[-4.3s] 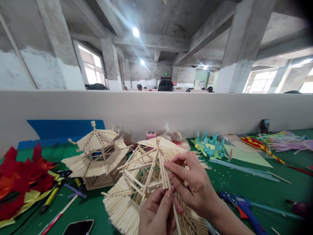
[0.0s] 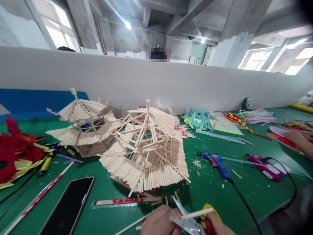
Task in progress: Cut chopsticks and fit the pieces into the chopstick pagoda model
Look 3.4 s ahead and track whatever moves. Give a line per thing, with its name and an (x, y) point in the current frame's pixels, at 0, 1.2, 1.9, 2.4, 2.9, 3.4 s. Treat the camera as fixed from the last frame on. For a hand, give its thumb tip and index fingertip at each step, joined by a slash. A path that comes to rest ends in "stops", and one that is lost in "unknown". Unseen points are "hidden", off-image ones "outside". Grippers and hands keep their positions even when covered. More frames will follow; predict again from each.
bare wooden chopstick: hidden (187, 213) (185, 219) (184, 214) (184, 210) (185, 210)
scissors with red and yellow handles: hidden hidden outside (200, 233) stops

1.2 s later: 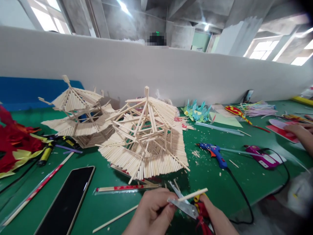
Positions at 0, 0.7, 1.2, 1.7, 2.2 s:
left hand: (178, 204)/(186, 215) (178, 210)/(183, 228) (175, 205)/(182, 216) stops

